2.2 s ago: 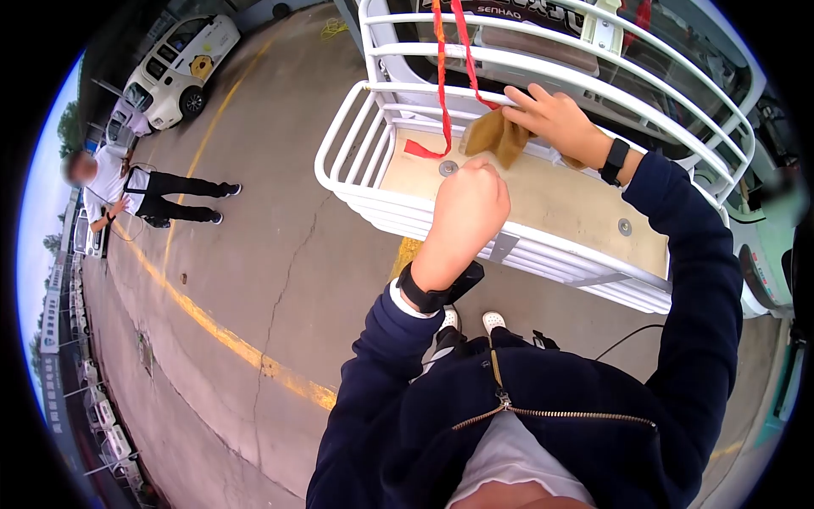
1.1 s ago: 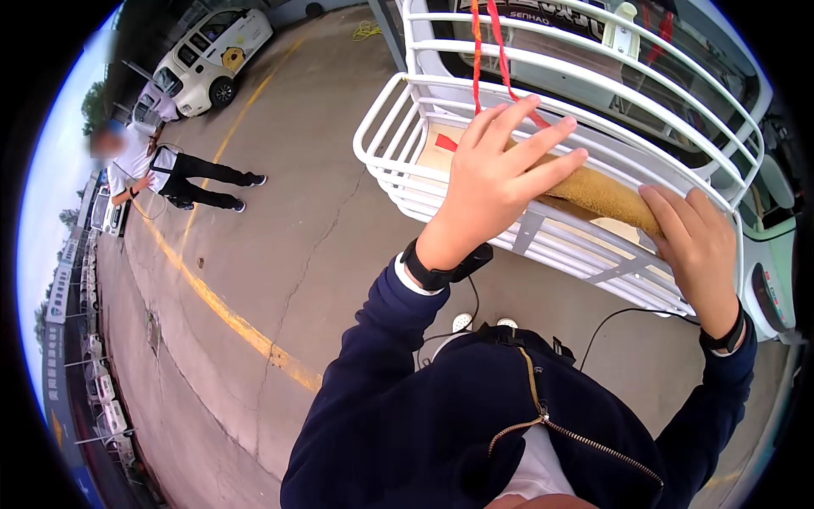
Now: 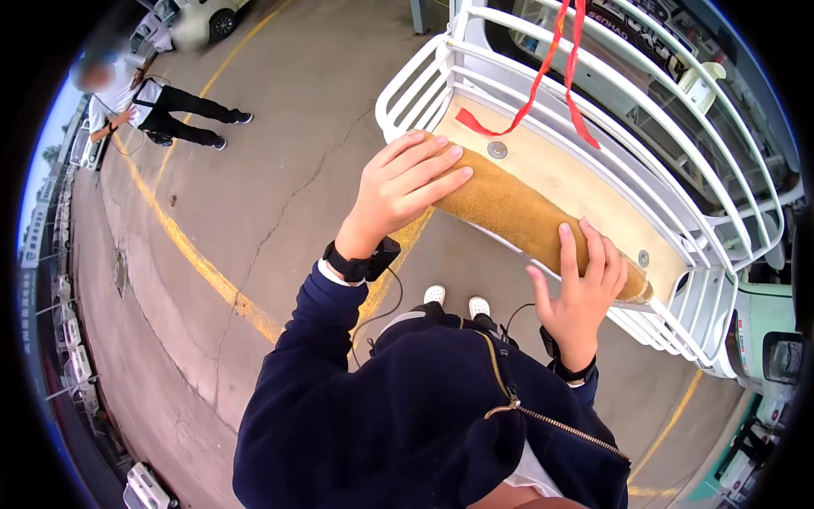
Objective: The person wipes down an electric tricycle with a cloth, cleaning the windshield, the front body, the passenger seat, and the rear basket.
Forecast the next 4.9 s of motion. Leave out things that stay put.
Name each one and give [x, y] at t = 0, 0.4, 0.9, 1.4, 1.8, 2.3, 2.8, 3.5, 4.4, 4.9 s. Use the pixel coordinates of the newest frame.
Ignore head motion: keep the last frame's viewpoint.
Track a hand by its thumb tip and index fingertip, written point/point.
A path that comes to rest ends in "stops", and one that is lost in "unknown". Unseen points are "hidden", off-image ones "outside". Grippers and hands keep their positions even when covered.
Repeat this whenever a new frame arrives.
mustard-brown cloth: [521, 214] [455, 163] [458, 160] [632, 268] [674, 314] [695, 333] [691, 340] [714, 334] [671, 385] [602, 410]
white metal basket lid with red ribbon: [664, 112] [664, 112] [664, 112] [664, 112] [664, 112] [664, 112] [664, 112] [664, 112] [686, 182] [640, 229]
left hand: [441, 173]/[463, 167] [418, 140]/[421, 125] [422, 165]/[422, 128] [614, 284]/[619, 251] [660, 323]/[669, 298] [675, 333]/[683, 320] [676, 333]/[686, 323] [706, 354]/[706, 346] [645, 428]/[637, 424] [579, 426]/[583, 400]
right hand: [548, 261]/[563, 225] [454, 173]/[481, 145] [450, 187]/[476, 151] [625, 295]/[642, 276] [672, 328]/[683, 317] [693, 348]/[706, 343] [692, 352]/[705, 345] [716, 316]/[724, 313] [755, 313]/[767, 314] [714, 347]/[714, 350]

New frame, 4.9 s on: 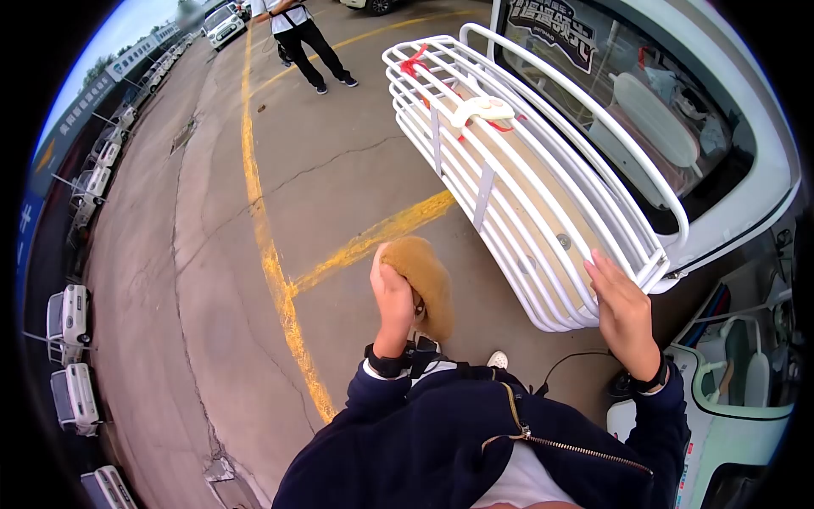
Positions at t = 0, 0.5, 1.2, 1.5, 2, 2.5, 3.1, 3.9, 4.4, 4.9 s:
mustard-brown cloth: [422, 280] [436, 210] [455, 190] [442, 111] [478, 112] [483, 109] [454, 121] [474, 152] [479, 109] [486, 116]
white metal basket lid with red ribbon: [515, 140] [523, 146] [524, 151] [522, 153] [523, 156] [516, 146] [509, 146] [525, 140] stops
left hand: [383, 254]/[403, 244] [434, 140]/[459, 150] [457, 120]/[470, 144] [457, 28]/[454, 48] [496, 114]/[501, 102] [476, 116]/[484, 104] [417, 105]/[429, 98] [437, 156]/[477, 135] [438, 106]/[462, 84] [457, 133]/[480, 99]
right hand: [606, 290]/[591, 260] [572, 308]/[560, 280] [597, 306]/[595, 284] [594, 306]/[592, 283] [590, 306]/[587, 287] [584, 294]/[590, 273] [589, 297]/[590, 277] [462, 186]/[511, 139] [513, 133]/[504, 97] [478, 133]/[484, 101]

